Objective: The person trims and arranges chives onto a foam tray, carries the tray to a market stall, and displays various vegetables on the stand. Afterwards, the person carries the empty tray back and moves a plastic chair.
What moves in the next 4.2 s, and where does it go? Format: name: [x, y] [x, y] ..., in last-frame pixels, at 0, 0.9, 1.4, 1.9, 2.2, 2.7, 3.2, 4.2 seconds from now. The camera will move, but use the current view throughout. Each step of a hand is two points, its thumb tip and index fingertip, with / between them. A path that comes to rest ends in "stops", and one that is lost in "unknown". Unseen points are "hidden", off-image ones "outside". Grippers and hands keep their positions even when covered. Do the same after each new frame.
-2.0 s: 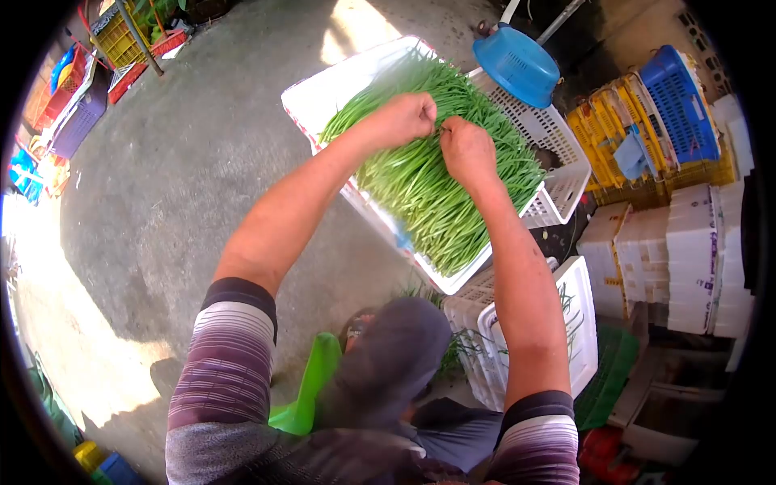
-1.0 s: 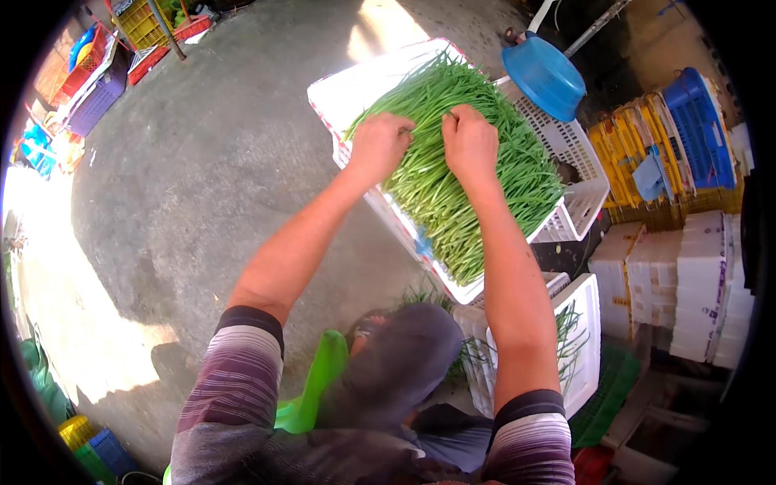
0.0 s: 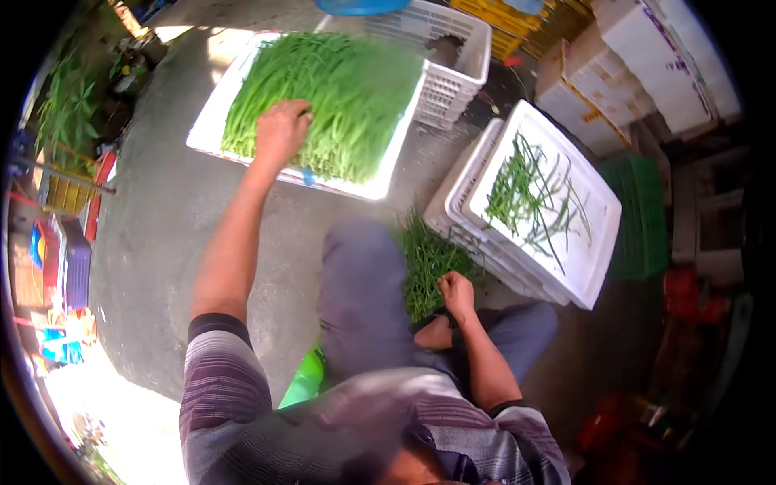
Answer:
single chive stalk: hidden hidden [575, 230] [576, 232] [533, 250] [502, 263] [478, 262] [497, 267]
left hand: [308, 116]/[305, 107] [464, 277]/[457, 266] [457, 288]/[453, 276] [483, 287]/[479, 277] [502, 276]/[497, 272] [477, 286]/[472, 286] [464, 283]/[462, 286] [456, 293]/[450, 292]
right hand: [442, 279]/[444, 281] [496, 263]/[492, 265] [548, 243]/[549, 248] [551, 254]/[547, 255] [510, 277]/[506, 278] [489, 282]/[483, 276] [479, 284]/[475, 292] [495, 280]/[486, 274]

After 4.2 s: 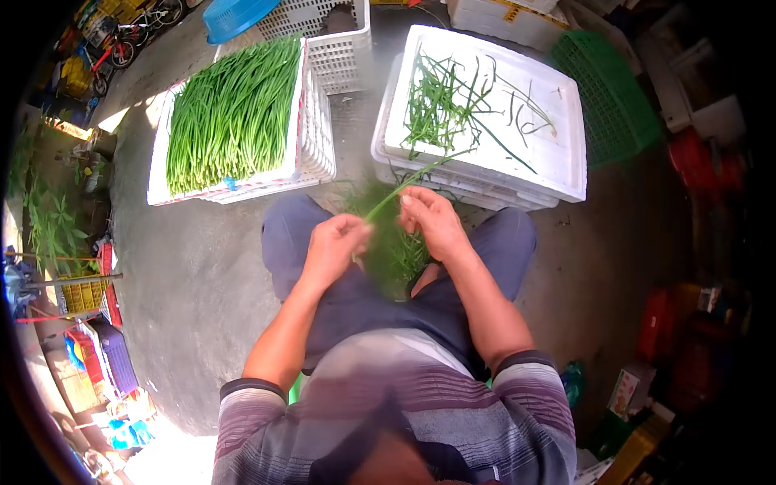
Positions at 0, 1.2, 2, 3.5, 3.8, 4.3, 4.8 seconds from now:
single chive stalk: hidden [422, 108] [425, 156] [389, 228] [327, 212] [180, 122] hidden
left hand: [368, 227]/[367, 229] [193, 125]/[182, 123] [395, 195]/[396, 194] [357, 267]/[355, 266] [294, 250]/[293, 249] [181, 128]/[182, 131] [195, 157]/[194, 158]
right hand: [406, 198]/[401, 197] [425, 137]/[419, 134] [418, 194]/[417, 185] [434, 184]/[428, 189] [499, 163]/[493, 170] [558, 198]/[553, 203] [574, 184]/[567, 198]

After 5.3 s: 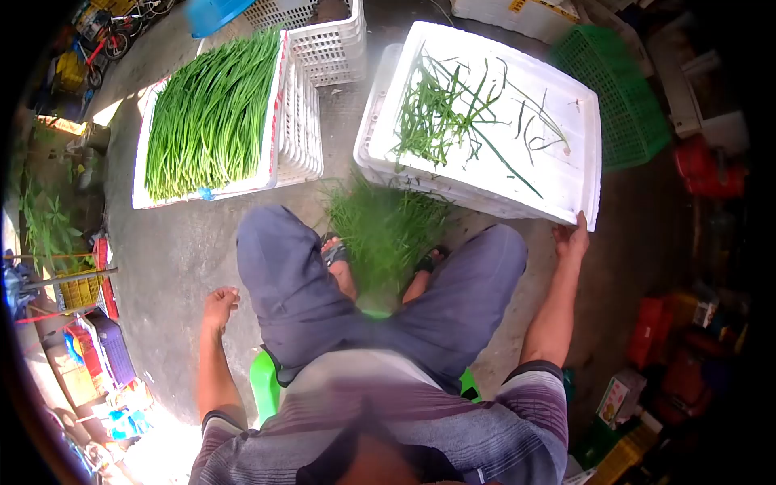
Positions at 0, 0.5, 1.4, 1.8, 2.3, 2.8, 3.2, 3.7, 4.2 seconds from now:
white foam tray: [489, 121] [483, 112] [480, 79] [498, 76] [501, 82] [555, 83] [532, 76] [376, 7] [323, 80]
left hand: [234, 291]/[236, 292] [245, 242]/[246, 246] [196, 166]/[198, 176] [189, 134]/[190, 145] [201, 145]/[203, 157] [229, 149]/[230, 160] [215, 122]/[215, 135] [184, 135]/[186, 147] [124, 197]/[127, 207]
right hand: [581, 212]/[573, 217] [594, 214]/[587, 211] [540, 234]/[527, 243] [546, 212]/[537, 232] [542, 211]/[535, 223] [586, 241]/[578, 247] [570, 235]/[563, 246] [406, 153]/[466, 166] [307, 190]/[348, 181]

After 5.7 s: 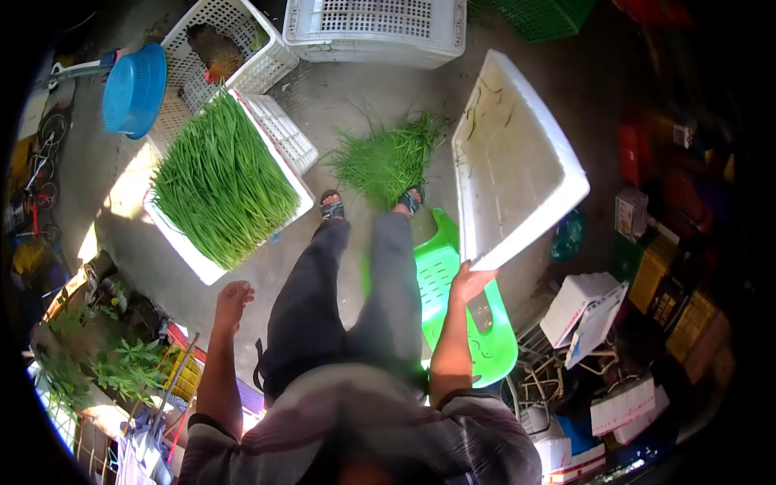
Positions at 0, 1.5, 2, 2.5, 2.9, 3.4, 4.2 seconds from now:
white foam tray: [512, 164] outside stops
left hand: [247, 285]/[249, 286] [245, 312]/[250, 311] [226, 309]/[227, 307] [188, 221]/[191, 220] [195, 209]/[198, 212] [193, 209]/[195, 210] [172, 201]/[175, 198]
right hand: [468, 263]/[496, 265] [336, 210]/[343, 202] [266, 222]/[276, 208] [163, 183]/[171, 179] [167, 175]/[173, 174] [176, 170]/[180, 170] [168, 177]/[172, 173]

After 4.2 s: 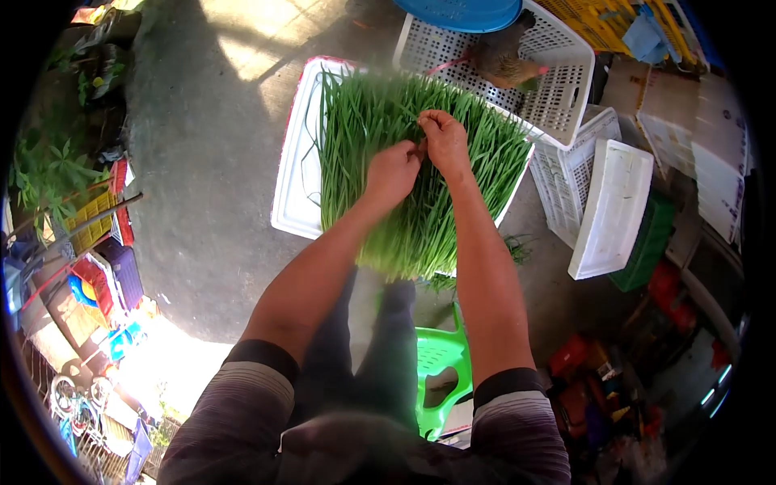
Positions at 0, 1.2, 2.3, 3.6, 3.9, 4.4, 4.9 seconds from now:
left hand: [418, 156]/[415, 152] [421, 145]/[417, 141] [427, 144]/[421, 143] [429, 141]/[429, 139] [422, 134]/[417, 134] [419, 131]/[412, 133] [421, 134]/[415, 120]
right hand: [429, 118]/[427, 114] [428, 127]/[430, 125] [478, 264]/[480, 259] [457, 142]/[461, 142] [442, 115]/[441, 111] [435, 117]/[432, 109] [436, 127]/[436, 123]

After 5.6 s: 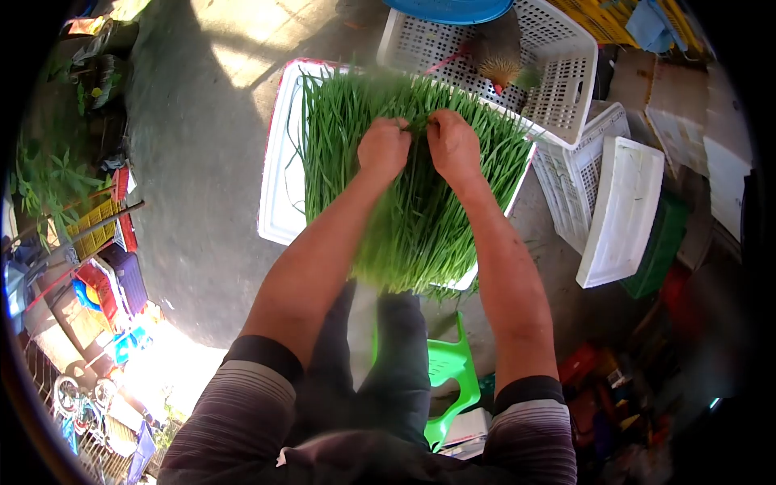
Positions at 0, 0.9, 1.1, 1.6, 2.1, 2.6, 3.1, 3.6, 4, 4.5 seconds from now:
left hand: [406, 133]/[404, 127] [463, 163]/[458, 158] [469, 169]/[458, 169] [474, 176]/[465, 174] [465, 171]/[462, 171] [449, 148]/[443, 141] [415, 125]/[413, 123] [419, 130]/[418, 124] [422, 129]/[418, 126] [419, 134]/[414, 129]
right hand: [436, 124]/[437, 120] [512, 281]/[515, 281] [518, 238]/[519, 232] [516, 184]/[510, 180] [503, 164]/[507, 164] [515, 251]/[513, 246] [515, 195]/[519, 187] [440, 127]/[435, 114] [438, 112]/[438, 114] [420, 106]/[422, 106]

